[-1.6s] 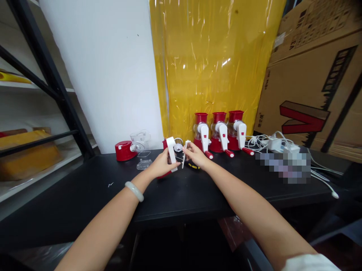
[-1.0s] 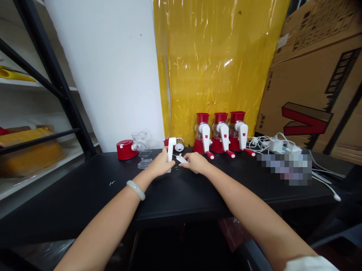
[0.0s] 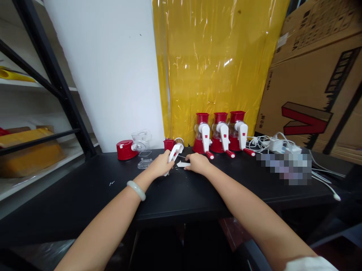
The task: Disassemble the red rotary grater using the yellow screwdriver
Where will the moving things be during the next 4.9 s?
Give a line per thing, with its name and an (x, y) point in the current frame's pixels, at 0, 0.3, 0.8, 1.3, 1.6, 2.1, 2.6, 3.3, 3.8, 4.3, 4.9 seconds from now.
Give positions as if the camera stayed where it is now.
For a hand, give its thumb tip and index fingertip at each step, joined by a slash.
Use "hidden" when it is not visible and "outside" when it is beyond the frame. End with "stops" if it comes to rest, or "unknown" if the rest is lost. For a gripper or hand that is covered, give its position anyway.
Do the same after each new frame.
left hand: (172, 161)/(172, 159) (172, 163)/(172, 160) (175, 164)/(175, 163) (176, 165)/(178, 163) (176, 164)/(178, 163) (176, 164)/(178, 163) (176, 165)/(178, 163) (175, 165)/(177, 163) (175, 165)/(177, 163) (177, 165)/(177, 164) (179, 164)/(177, 164)
right hand: (185, 169)/(186, 161) (181, 165)/(185, 161) (180, 162)/(176, 158) (180, 160)/(177, 159) stops

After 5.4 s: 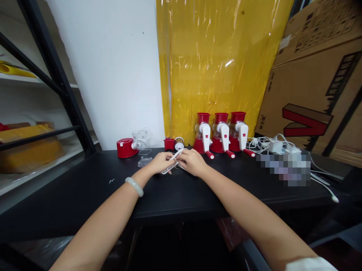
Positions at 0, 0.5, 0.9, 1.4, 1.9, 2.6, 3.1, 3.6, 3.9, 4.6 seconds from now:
white crank handle with red grip: (173, 160) (173, 159) (173, 159) (172, 159) (172, 159) (173, 159) (172, 159) (173, 157) (172, 152) (175, 153)
left hand: (180, 162)/(176, 163) (179, 161)/(176, 162) (179, 160)/(177, 162) (181, 161)/(178, 161) (184, 163)/(178, 161) (182, 164)/(178, 162) (182, 163)/(178, 163) (182, 159)/(179, 160) (177, 156)/(176, 152) (178, 158)/(179, 154)

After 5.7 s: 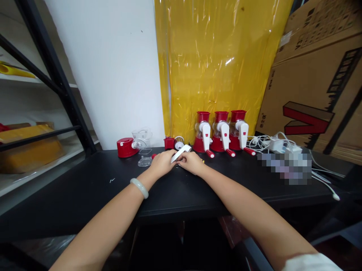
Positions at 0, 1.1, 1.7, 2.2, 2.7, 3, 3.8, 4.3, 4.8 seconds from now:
right hand: (178, 164)/(177, 163) (179, 163)/(180, 163) (180, 166)/(180, 165) (180, 165)/(180, 164) (187, 153)/(185, 144) (184, 157)/(182, 147) (183, 159)/(181, 151) (183, 160)/(181, 154) (182, 161)/(181, 156)

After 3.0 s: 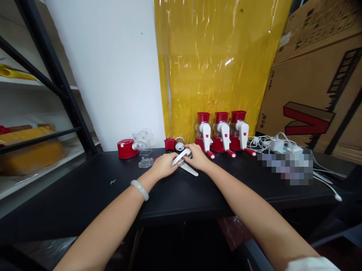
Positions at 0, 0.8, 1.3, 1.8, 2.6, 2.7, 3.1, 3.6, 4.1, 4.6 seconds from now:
white crank handle with red grip: (176, 160) (176, 161) (177, 161) (177, 162) (176, 164) (176, 164) (176, 164) (173, 168) (158, 168) (153, 165)
left hand: (179, 163)/(180, 160) (180, 165)/(181, 159) (179, 167)/(182, 157) (179, 168)/(183, 158) (182, 169)/(181, 160) (182, 170)/(181, 160) (181, 174)/(181, 166) (155, 161)/(153, 157) (146, 164)/(149, 163) (147, 164)/(148, 164)
right hand: (184, 156)/(183, 147) (183, 159)/(181, 151) (183, 159)/(181, 154) (182, 161)/(181, 156) (181, 162)/(181, 158) (182, 162)/(181, 158) (182, 161)/(182, 159) (182, 160)/(180, 157) (166, 159)/(161, 159) (157, 158)/(151, 157)

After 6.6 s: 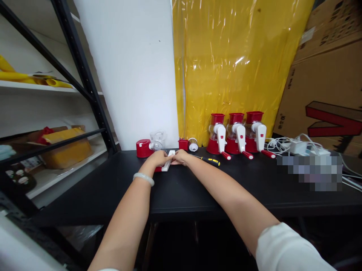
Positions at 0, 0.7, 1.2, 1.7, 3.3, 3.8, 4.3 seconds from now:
white crank handle with red grip: (167, 163) (167, 163) (166, 160) (150, 161) (152, 166) stops
left hand: (174, 157)/(168, 163) (174, 164)/(167, 165) (168, 162)/(165, 161) (154, 165)/(150, 163) (156, 171)/(149, 168) (150, 161)/(142, 163) (157, 165)/(153, 165)
right hand: (169, 158)/(169, 157) (171, 156)/(172, 156) (171, 152)/(172, 152) (163, 169)/(157, 167) (167, 169)/(166, 170) (172, 171)/(168, 172) (169, 172)/(165, 174)

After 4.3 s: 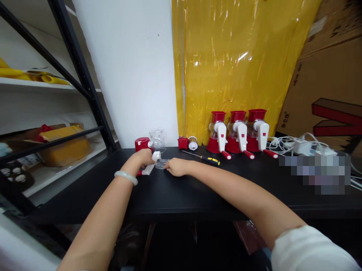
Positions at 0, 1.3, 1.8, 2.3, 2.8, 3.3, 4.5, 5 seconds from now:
white crank handle with red grip: (150, 164) (136, 171) stops
assembled red rotary grater: (218, 134) (217, 133) (198, 126) (182, 137) (181, 139) (177, 136) (214, 141) (210, 145)
yellow and black screwdriver: (208, 160) (208, 160) (208, 160) (208, 160) (208, 160) (214, 159) (228, 150) (228, 150)
left hand: (155, 164)/(152, 164) (179, 149)/(177, 149) (185, 145)/(176, 133) (178, 140)/(169, 132) (179, 142)/(167, 127) (176, 139)/(164, 127) (213, 143)/(198, 129) (211, 148)/(199, 134)
right hand: (168, 171)/(164, 173) (213, 127)/(222, 121) (199, 121)/(205, 113) (190, 128)/(189, 120) (196, 119)/(191, 124) (206, 164)/(209, 159) (211, 123)/(210, 115) (208, 132)/(211, 123)

